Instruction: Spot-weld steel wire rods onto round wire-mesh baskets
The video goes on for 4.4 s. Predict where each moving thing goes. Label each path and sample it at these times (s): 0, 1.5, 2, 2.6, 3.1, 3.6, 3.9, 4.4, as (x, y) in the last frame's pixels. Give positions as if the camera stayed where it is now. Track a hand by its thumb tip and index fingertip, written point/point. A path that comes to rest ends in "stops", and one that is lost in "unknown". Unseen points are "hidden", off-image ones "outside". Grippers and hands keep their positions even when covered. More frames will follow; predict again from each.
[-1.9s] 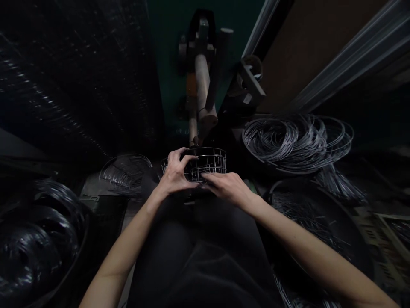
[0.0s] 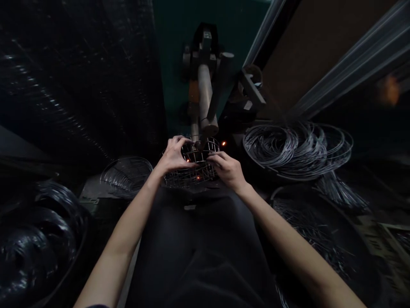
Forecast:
round wire-mesh basket: (193, 163) hidden hidden (209, 181) (206, 179) (203, 169) (203, 166) (200, 164)
short steel wire rods: hidden hidden (303, 235) (252, 218) (206, 184) (203, 173) (201, 167) (201, 160)
right hand: (210, 161)/(205, 159) (294, 227)/(292, 224) (302, 235)/(306, 233) (261, 217)/(261, 216) (209, 191)/(205, 185) (211, 180)/(203, 176) (210, 175)/(201, 171) (208, 166)/(200, 162)

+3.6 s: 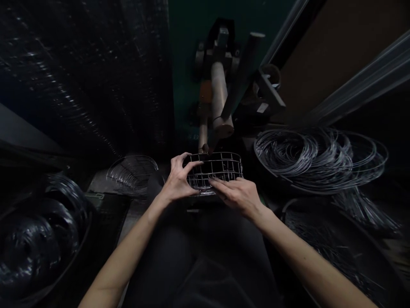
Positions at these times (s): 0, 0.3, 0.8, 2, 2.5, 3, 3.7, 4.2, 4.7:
round wire-mesh basket: (210, 174) (210, 169) (207, 167) (202, 155) (203, 183) (207, 178) (206, 174) (206, 174) (205, 165)
short steel wire rods: (209, 178) (208, 171) (208, 164) hidden hidden hidden hidden hidden hidden
left hand: (201, 189)/(202, 162) (200, 184)/(200, 157) (201, 176)/(199, 150) (184, 169)/(165, 137) (196, 198)/(197, 168) (202, 193)/(199, 162) (201, 189)/(201, 159) (201, 186)/(200, 156) (201, 173)/(199, 145)
right hand: (217, 186)/(209, 181) (217, 181)/(207, 175) (216, 170)/(207, 165) (242, 222)/(243, 226) (211, 193)/(210, 194) (215, 188)/(205, 178) (214, 184)/(205, 175) (214, 180)/(205, 172) (217, 165)/(212, 163)

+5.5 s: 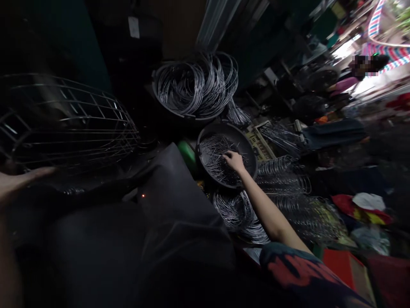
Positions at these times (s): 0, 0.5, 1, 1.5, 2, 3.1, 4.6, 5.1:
round wire-mesh basket: hidden hidden (74, 173) (92, 176) (67, 175) (61, 168) (53, 144) (64, 153)
short steel wire rods: hidden (219, 145) (218, 148) (123, 185) (79, 177) (64, 164) hidden hidden
right hand: (224, 153)/(221, 153) (216, 146)/(215, 146) (209, 151)/(210, 149) (128, 186)/(127, 183) (103, 183)/(83, 184) (87, 168)/(70, 169) (85, 125)/(89, 137) (164, 178)/(161, 179)

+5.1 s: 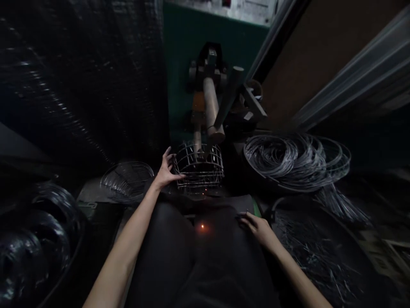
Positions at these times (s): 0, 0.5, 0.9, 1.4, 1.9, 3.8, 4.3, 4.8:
round wire-mesh basket: (198, 167) (196, 188) (199, 181) (196, 175) (195, 175) (182, 179) (199, 192) (202, 225)
thin steel wire ring: hidden hidden hidden hidden hidden hidden (115, 176) (126, 179)
left hand: (185, 177)/(169, 149) (198, 204)/(197, 173) (203, 195)/(201, 168) (201, 188)/(198, 160) (200, 179)/(196, 155) (166, 182)/(167, 182) (125, 184)/(127, 185) (151, 186)/(149, 182)
right hand: (242, 217)/(237, 216) (205, 199)/(204, 195) (212, 192)/(204, 186) (209, 183)/(202, 179) (208, 175)/(201, 170) (208, 144)/(208, 144) (218, 181)/(208, 178) (247, 200)/(238, 206)

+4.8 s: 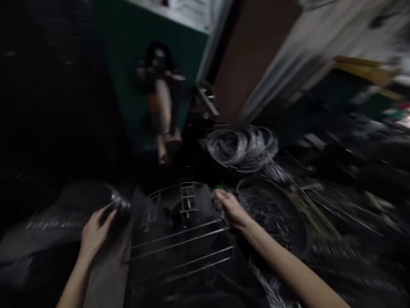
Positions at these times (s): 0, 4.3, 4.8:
left hand: (117, 208)/(115, 203) outside unknown

